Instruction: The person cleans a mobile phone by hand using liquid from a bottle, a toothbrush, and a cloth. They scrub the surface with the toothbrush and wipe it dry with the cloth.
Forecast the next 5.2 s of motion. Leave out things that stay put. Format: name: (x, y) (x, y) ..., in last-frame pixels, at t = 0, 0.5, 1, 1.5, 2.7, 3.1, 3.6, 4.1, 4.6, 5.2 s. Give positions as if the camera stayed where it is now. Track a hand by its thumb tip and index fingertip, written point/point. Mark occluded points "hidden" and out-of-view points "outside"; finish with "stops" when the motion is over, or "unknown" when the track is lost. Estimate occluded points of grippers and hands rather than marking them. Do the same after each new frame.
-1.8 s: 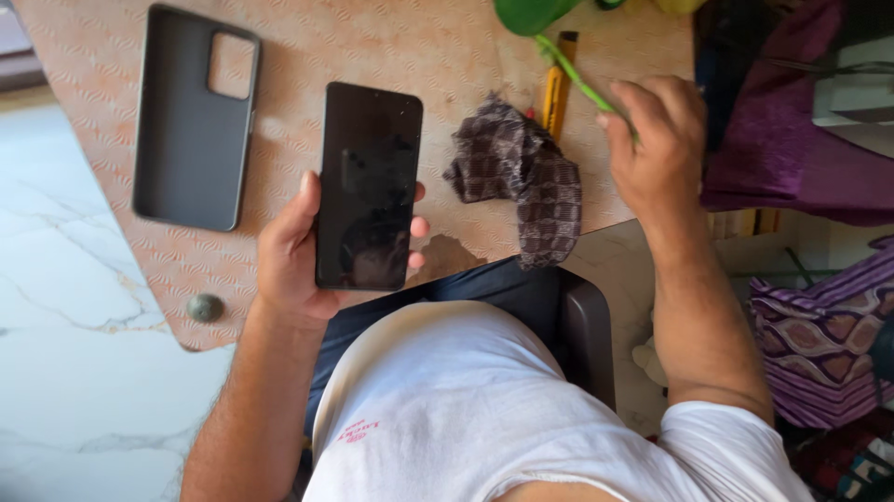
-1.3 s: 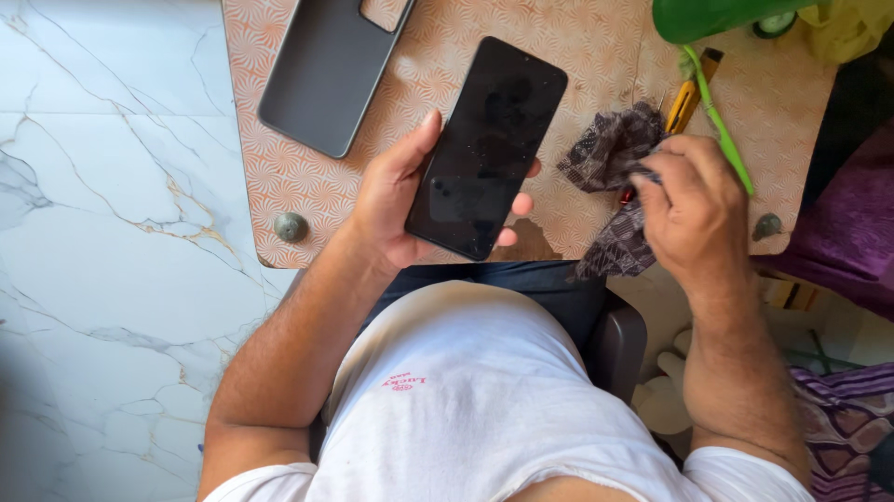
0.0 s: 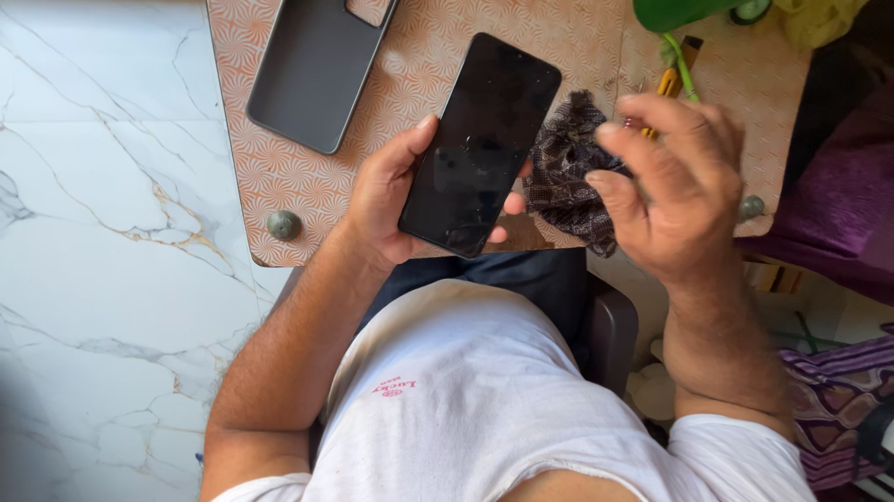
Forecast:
black smartphone: (481, 145) (479, 146) (480, 148) (480, 150) (475, 166) (478, 169) (490, 176) (492, 185) (494, 152) (494, 153)
green toothbrush: (689, 86) (704, 98) (561, 179) (534, 192) (600, 178) (635, 157) (630, 141) (590, 129) (522, 182) (484, 229)
left hand: (427, 114)/(511, 135) (428, 110)/(511, 133) (428, 118)/(506, 140) (427, 124)/(503, 150) (424, 130)/(505, 154) (426, 130)/(506, 157) (446, 142)/(517, 167) (428, 133)/(520, 176) (377, 103)/(512, 161) (373, 93)/(517, 142)
right hand: (585, 166)/(605, 132) (682, 126)/(707, 102) (578, 204)/(571, 189) (546, 205)/(549, 204) (604, 190)/(597, 184) (639, 153)/(625, 147) (632, 154)/(627, 136) (594, 131)/(589, 119) (546, 182)/(537, 173) (522, 231)/(498, 221)

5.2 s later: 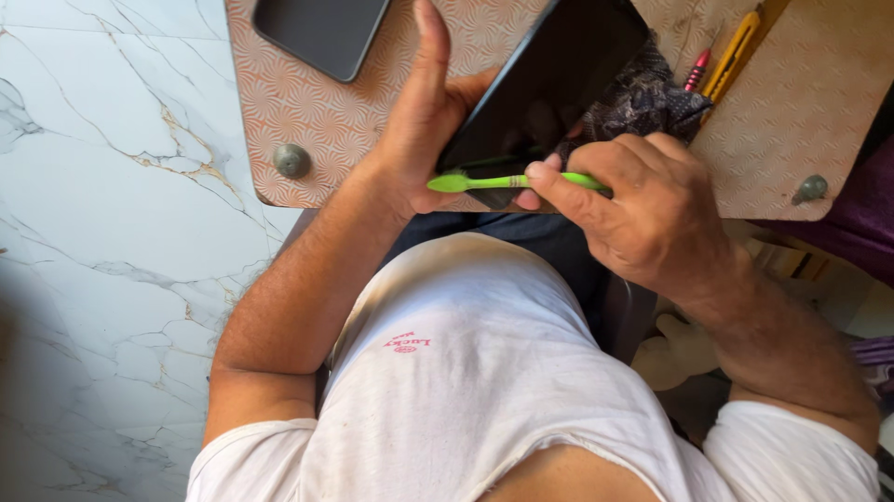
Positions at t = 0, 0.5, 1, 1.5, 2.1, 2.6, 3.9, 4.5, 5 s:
black smartphone: (543, 95) (541, 94) (536, 91) (532, 85) (528, 79) (526, 75) (520, 91) (524, 93) (516, 80)
green toothbrush: (525, 181) (576, 178) (560, 212) (603, 168) (633, 111) (821, 89) (835, 99) stops
dark checkered cloth: (643, 105) (643, 105) (643, 105) (643, 105) (643, 105) (643, 105) (576, 51) (519, 54) (645, 90)
left hand: (409, 7)/(570, 85) (403, 3)/(562, 71) (406, 7)/(556, 69) outside/(555, 76) outside/(558, 63) outside/(555, 58) (433, 11)/(551, 71) (430, 27)/(537, 58) (420, 8)/(548, 60)
right hand: (563, 190)/(539, 175) (613, 178)/(578, 165) (600, 221)/(566, 201) (647, 170)/(616, 161) (640, 147)/(638, 113) (810, 107)/(825, 98) (560, 98)/(550, 54) (510, 97)/(507, 41) (672, 89)/(649, 54)

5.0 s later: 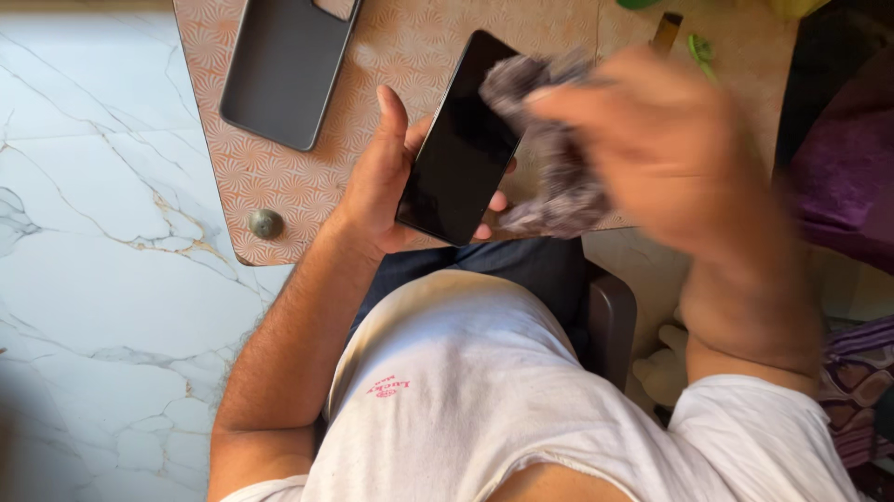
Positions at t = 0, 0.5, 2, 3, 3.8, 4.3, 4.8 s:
black smartphone: (464, 137) (472, 138) (473, 138) (462, 137) (477, 150) (475, 105) (463, 98)
dark checkered cloth: (552, 139) (441, 165) (499, 95) (606, 160) (510, 67) (517, 70) (494, 64)
left hand: (373, 93)/(490, 116) (388, 81)/(492, 127) (381, 93)/(499, 115) (422, 114)/(484, 124) (435, 120)/(473, 130) (448, 202)/(400, 120) (444, 188)/(395, 115)
right hand: (584, 132)/(554, 110) (440, 217)/(470, 147) (532, 88)/(527, 73) (651, 99)/(638, 92) (489, 66)/(495, 29) (498, 16)/(506, 13) (488, 25)/outside

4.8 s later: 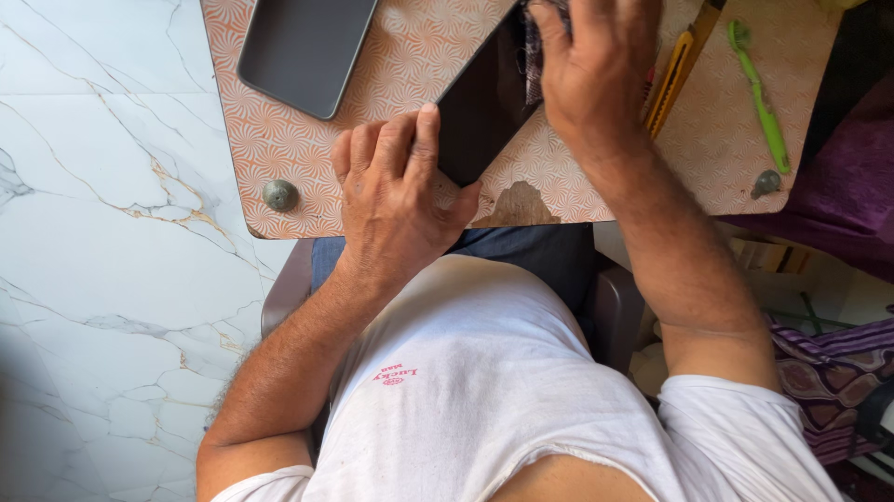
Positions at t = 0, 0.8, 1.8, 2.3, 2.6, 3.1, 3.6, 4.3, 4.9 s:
black smartphone: (503, 86) (487, 67) (483, 63) (486, 73) (493, 67) (493, 69) (495, 69) (490, 64) (496, 60)
dark checkered cloth: (536, 49) (447, 106) (428, 120) (470, 22) (435, 81) (432, 82) outside (513, 61) (468, 99)
left hand: (471, 182)/(429, 102) (466, 178)/(384, 76) (461, 158)/(363, 74) (464, 184)/(368, 86) (466, 181)/(367, 84) (470, 183)/(371, 83) (469, 182)/(370, 86) (469, 175)/(400, 88) (459, 162)/(378, 82)
right hand: (535, 4)/outside (477, 215)/(452, 110) (455, 224)/(444, 112) (467, 179)/(463, 58) (453, 223)/(440, 86) (451, 205)/(456, 91) (467, 155)/(478, 53) (528, 104)/(509, 81) (458, 215)/(438, 145)

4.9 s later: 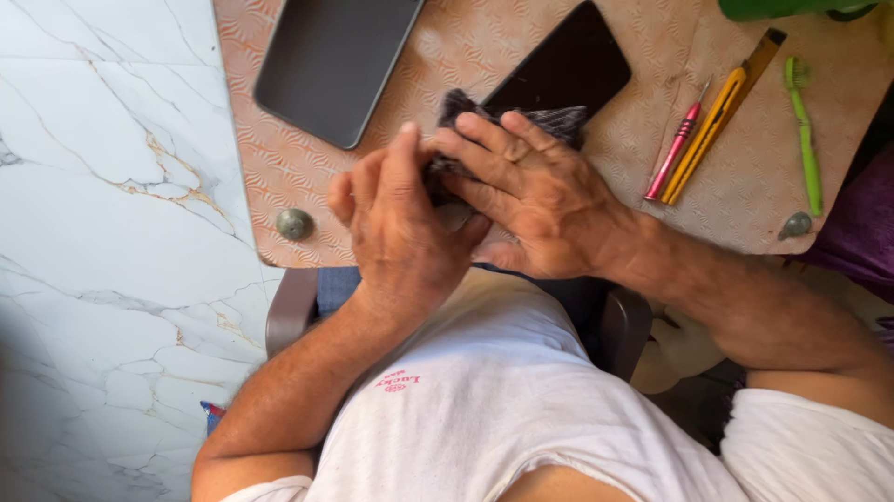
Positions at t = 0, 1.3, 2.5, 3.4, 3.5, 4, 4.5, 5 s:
dark checkered cloth: (496, 132) (492, 104) (513, 149) (514, 143) (568, 82) (541, 142) (548, 121) (493, 128)
left hand: (482, 198)/(406, 128) (489, 215)/(409, 134) (486, 214)/(408, 129) (490, 205)/(415, 120) (494, 205)/(418, 122) (489, 206)/(415, 122) (495, 213)/(422, 130) (497, 201)/(404, 128)
right hand: (478, 253)/(461, 178) (486, 264)/(483, 116) (508, 290)/(501, 165) (517, 272)/(521, 157) (543, 222)/(558, 107) (526, 276)/(539, 157) (537, 267)/(541, 149) (469, 286)/(458, 151)

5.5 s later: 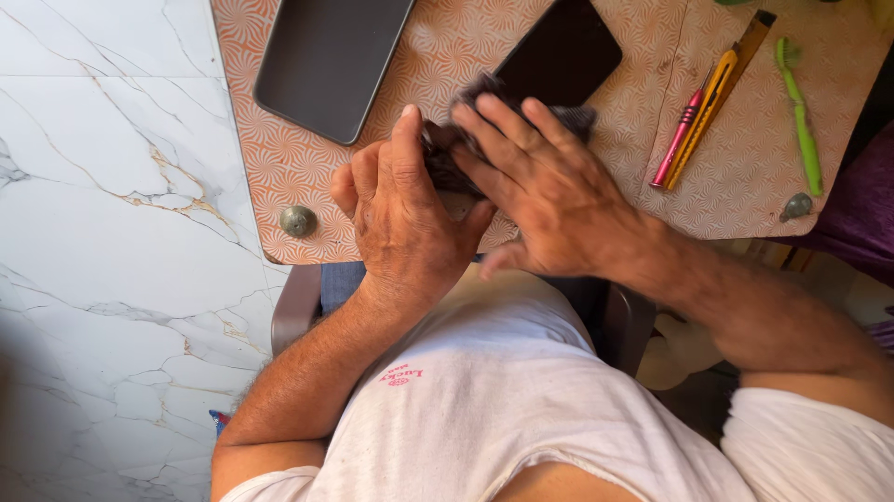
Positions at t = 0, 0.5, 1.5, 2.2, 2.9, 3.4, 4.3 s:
black smartphone: (528, 91) (527, 89) (541, 102) (534, 95) (532, 104) (539, 112) (557, 141)
dark checkered cloth: (482, 128) (483, 149) (559, 28) (498, 81) (543, 52) (574, 38) (709, 122)
left hand: (494, 197)/(405, 113) (486, 202)/(408, 115) (494, 213)/(439, 133) (506, 200)/(450, 109) (491, 204)/(444, 101) (485, 209)/(449, 104) (503, 227)/(430, 113)
right hand: (477, 273)/(471, 154) (494, 290)/(483, 166) (515, 197)/(530, 40) (485, 223)/(476, 86) (512, 207)/(505, 66) (521, 184)/(561, 41) (572, 200)/(540, 164)

